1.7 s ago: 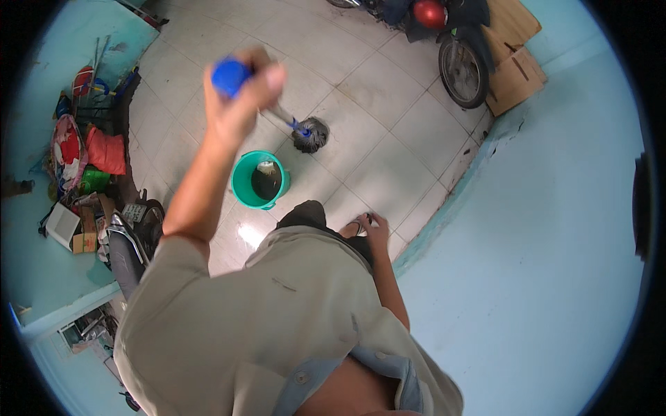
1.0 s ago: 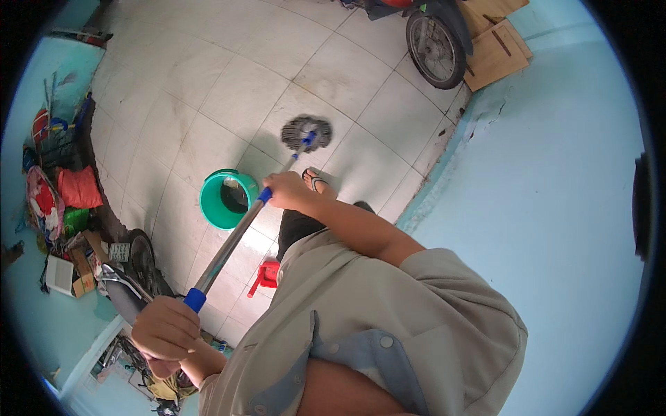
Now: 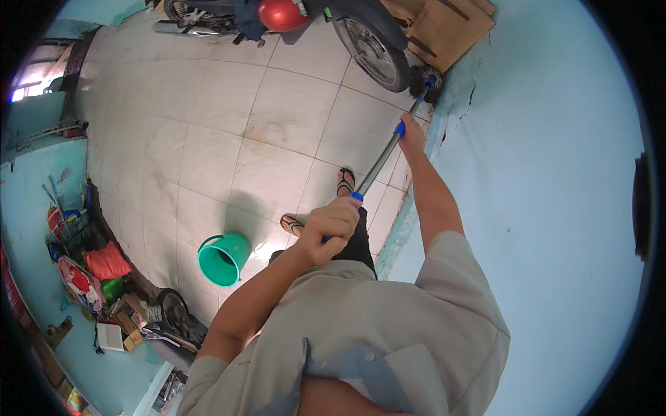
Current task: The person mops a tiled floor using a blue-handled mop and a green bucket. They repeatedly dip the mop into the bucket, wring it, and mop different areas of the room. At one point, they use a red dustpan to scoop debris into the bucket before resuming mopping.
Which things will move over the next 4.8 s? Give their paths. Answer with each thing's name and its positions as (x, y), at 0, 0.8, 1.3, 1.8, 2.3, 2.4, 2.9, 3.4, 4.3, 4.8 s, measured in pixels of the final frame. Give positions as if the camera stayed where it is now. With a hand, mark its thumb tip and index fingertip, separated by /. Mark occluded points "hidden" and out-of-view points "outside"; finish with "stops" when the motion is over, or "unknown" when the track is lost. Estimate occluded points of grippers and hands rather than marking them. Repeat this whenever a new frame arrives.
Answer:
blue-handled mop: (400, 130) (338, 249) (365, 195) (361, 168) (214, 279) (207, 281) (291, 286) (260, 293) (176, 235) (202, 279)
left hand: (340, 249)/(337, 243) (231, 349)/(234, 341) (272, 343)/(270, 327) (294, 293)/(292, 288) (177, 393)/(178, 388) (171, 390)/(173, 388) (217, 378)/(215, 371) (206, 385)/(206, 380) (187, 342)/(187, 342) (187, 319)/(189, 325)
right hand: (398, 126)/(400, 119) (347, 221)/(353, 217) (361, 177)/(366, 175) (359, 156)/(366, 151) (226, 252)/(232, 248) (219, 254)/(226, 250) (305, 251)/(313, 250) (286, 252)/(292, 248) (204, 225)/(205, 215) (224, 263)/(218, 255)

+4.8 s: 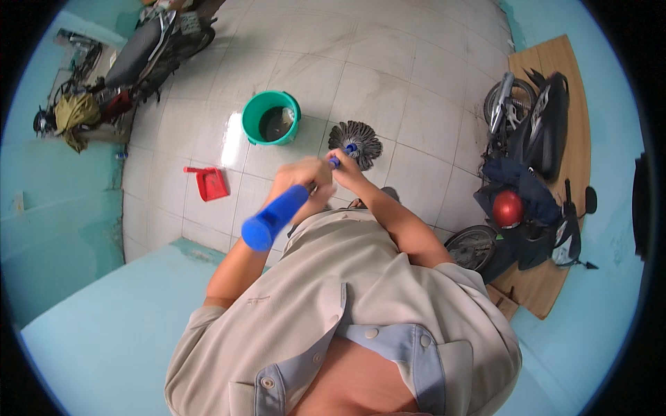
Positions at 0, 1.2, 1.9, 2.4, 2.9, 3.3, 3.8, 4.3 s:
blue-handled mop: (332, 163) (292, 212) (278, 236) (279, 201) (269, 190) (259, 191) (266, 193) (275, 201)
right hand: (321, 164)/(326, 154) (290, 100)/(290, 111) (255, 164)/(262, 165) (261, 157)/(268, 157) (253, 143)/(258, 145) (245, 146)/(252, 146) (252, 150)/(257, 150) (256, 158)/(259, 156)

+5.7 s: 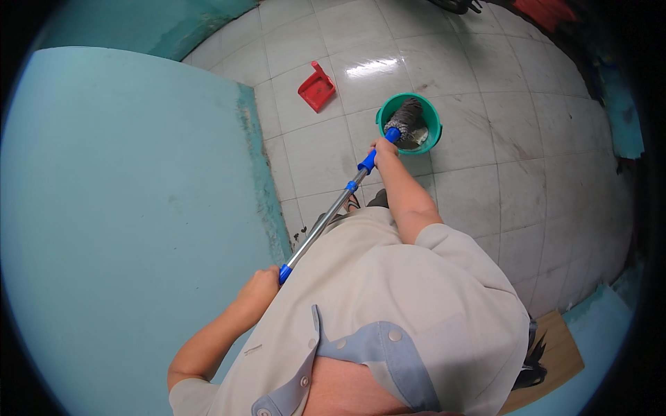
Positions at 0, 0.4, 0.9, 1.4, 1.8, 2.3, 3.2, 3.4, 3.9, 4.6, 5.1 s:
blue-handled mop: (336, 206) (333, 205) (281, 173) (297, 162) (337, 214) (381, 389) (458, 252) (475, 261) (375, 304) (410, 338) (405, 360)
left hand: (285, 282)/(277, 281) (283, 277)/(273, 273) (259, 255)/(248, 237) unknown
right hand: (373, 143)/(375, 144) (371, 142)/(375, 144) (376, 123)/(379, 127) (398, 146)/(385, 147) (390, 206)/(373, 200) (371, 246)/(379, 248) (451, 199)/(449, 202) (453, 206)/(449, 210) (358, 273)/(367, 290) (414, 310)/(411, 314) (411, 330)/(408, 331)

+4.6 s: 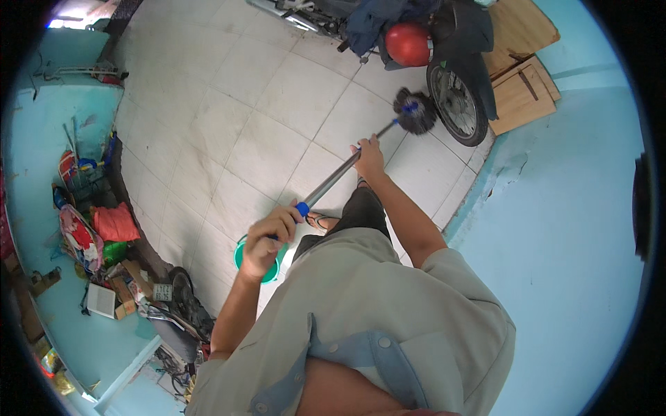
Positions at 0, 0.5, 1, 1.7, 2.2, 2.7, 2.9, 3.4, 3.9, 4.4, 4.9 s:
blue-handled mop: (354, 159) (380, 134) (354, 172) (364, 115) (262, 242) (290, 175) (289, 123) (228, 84) (215, 70) (226, 93) (170, 58)
left hand: (284, 245)/(285, 243) (326, 229)/(322, 233) (277, 265)/(287, 264) (320, 178)/(318, 180) (210, 329)/(206, 327) (244, 268)/(242, 265) (243, 213)/(239, 207) (208, 155)/(203, 154) (148, 132)/(147, 128) (139, 86)/(140, 89) (98, 68)/(99, 71)
right hand: (353, 147)/(362, 142) (368, 132)/(375, 129) (354, 177)/(356, 169) (412, 196)/(420, 190) (312, 218)/(307, 193) (307, 161)/(317, 151) (305, 116)/(317, 107) (244, 86)/(241, 83) (236, 80)/(244, 75) (278, 107)/(287, 104) (212, 72)/(219, 69)

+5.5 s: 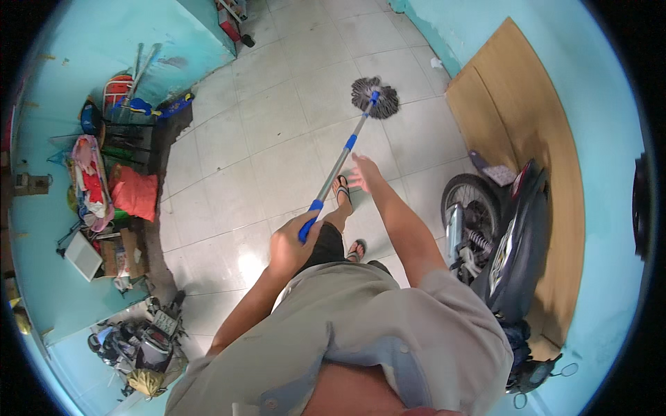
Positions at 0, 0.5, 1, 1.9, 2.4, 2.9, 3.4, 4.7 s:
blue-handled mop: (351, 142) (405, 88) (421, 83) (400, 21) outside outside outside outside
left hand: (319, 224)/(314, 214) (396, 69)/(402, 63) outside unknown
right hand: (349, 154)/(359, 155) (421, 148)/(422, 154) (448, 143)/(453, 147) (431, 55)/(438, 63) outside/(404, 3) outside outside outside

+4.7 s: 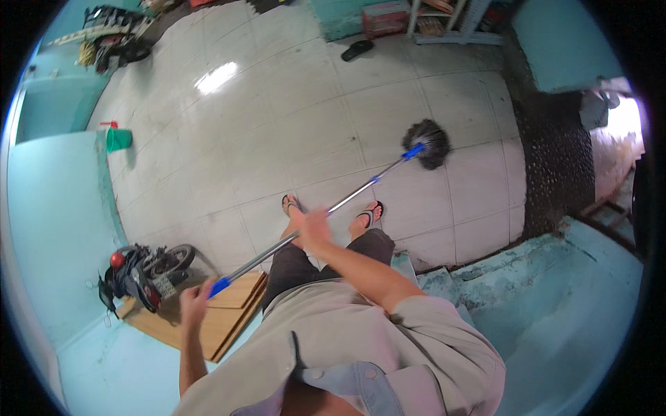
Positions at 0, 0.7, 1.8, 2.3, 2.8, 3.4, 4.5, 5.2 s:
blue-handled mop: (326, 214) (260, 192) (450, 96) (282, 166) (190, 168) (211, 169) (111, 154) (181, 75)
left hand: (211, 278)/(213, 290) (139, 255)/(138, 273) (400, 112)/(392, 118) (173, 270)/(181, 277) (131, 248)/(139, 259) (121, 204)/(130, 210) (67, 199)/(73, 201) (113, 95)/(114, 100)
right hand: (307, 219)/(312, 214) (243, 215)/(249, 207) (446, 114)/(453, 111) (279, 195)/(288, 181) (221, 168)/(222, 161) (269, 163)/(274, 156) (142, 154)/(146, 148) (231, 86)/(235, 82)

